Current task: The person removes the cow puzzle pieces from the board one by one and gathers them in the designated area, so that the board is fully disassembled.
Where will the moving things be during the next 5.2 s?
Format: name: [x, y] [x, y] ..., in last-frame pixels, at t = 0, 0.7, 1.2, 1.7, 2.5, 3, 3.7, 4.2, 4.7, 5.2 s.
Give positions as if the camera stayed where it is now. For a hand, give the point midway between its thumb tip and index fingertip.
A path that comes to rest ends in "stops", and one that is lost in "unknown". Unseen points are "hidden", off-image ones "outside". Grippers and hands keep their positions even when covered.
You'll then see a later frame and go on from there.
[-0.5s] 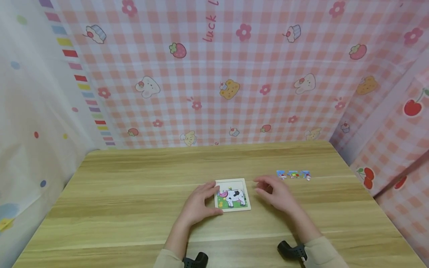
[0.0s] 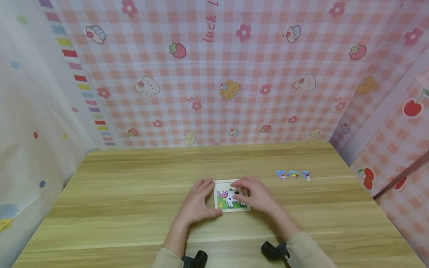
pink cow-head puzzle piece: [223, 195] [223, 195] [222, 196] [223, 196] [223, 195] [223, 195] [223, 195] [234, 192] [259, 193] [282, 191]
right hand: [230, 189] [222, 193] [220, 194] [222, 194] [222, 194] [223, 192] [222, 192] [233, 189] [256, 190] [279, 188]

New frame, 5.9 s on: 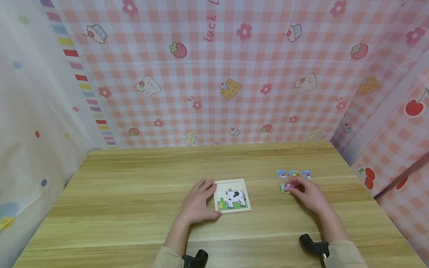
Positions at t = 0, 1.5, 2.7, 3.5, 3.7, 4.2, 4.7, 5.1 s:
right hand: [283, 184] [286, 178] [242, 190] [227, 193] stops

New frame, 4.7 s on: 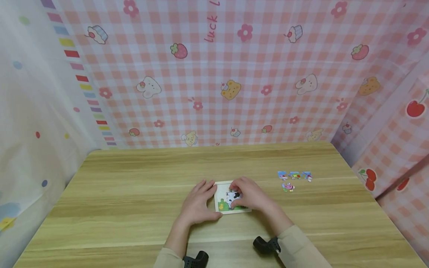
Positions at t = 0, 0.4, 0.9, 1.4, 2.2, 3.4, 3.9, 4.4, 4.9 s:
white cow-body puzzle piece: [232, 197] [232, 196] [232, 196] [230, 195] [242, 187] [301, 185] stops
right hand: [228, 195] [228, 193] [229, 192] [227, 190] [240, 183] [296, 180] [300, 182] stops

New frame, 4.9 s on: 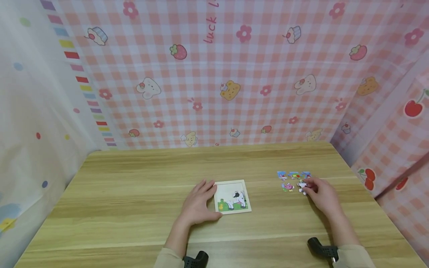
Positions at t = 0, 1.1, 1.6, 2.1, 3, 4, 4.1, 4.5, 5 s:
right hand: [299, 183] [298, 181] [281, 182] [255, 192] [235, 194] stops

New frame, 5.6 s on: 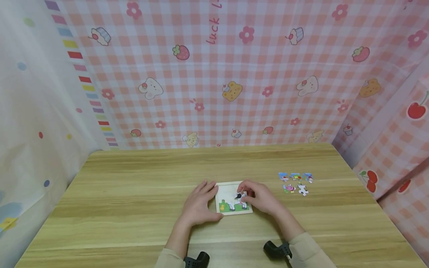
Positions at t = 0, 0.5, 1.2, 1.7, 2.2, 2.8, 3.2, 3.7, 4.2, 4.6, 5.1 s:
black-spotted cow-rump puzzle piece: [241, 196] [241, 196] [241, 196] [242, 196] [245, 194] [266, 193] [287, 192] [310, 190] [318, 191] [318, 189] [316, 189]
right hand: [238, 193] [237, 193] [239, 194] [239, 194] [242, 191] [263, 189] [282, 188] [304, 185] [313, 186] stops

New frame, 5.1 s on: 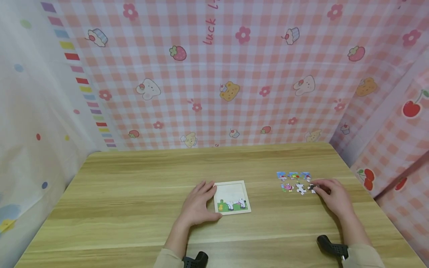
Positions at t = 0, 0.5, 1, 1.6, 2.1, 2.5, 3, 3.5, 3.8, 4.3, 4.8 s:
right hand: [308, 183] [307, 183] [309, 181] [290, 185] [270, 189] [253, 193] [235, 198] [223, 200] stops

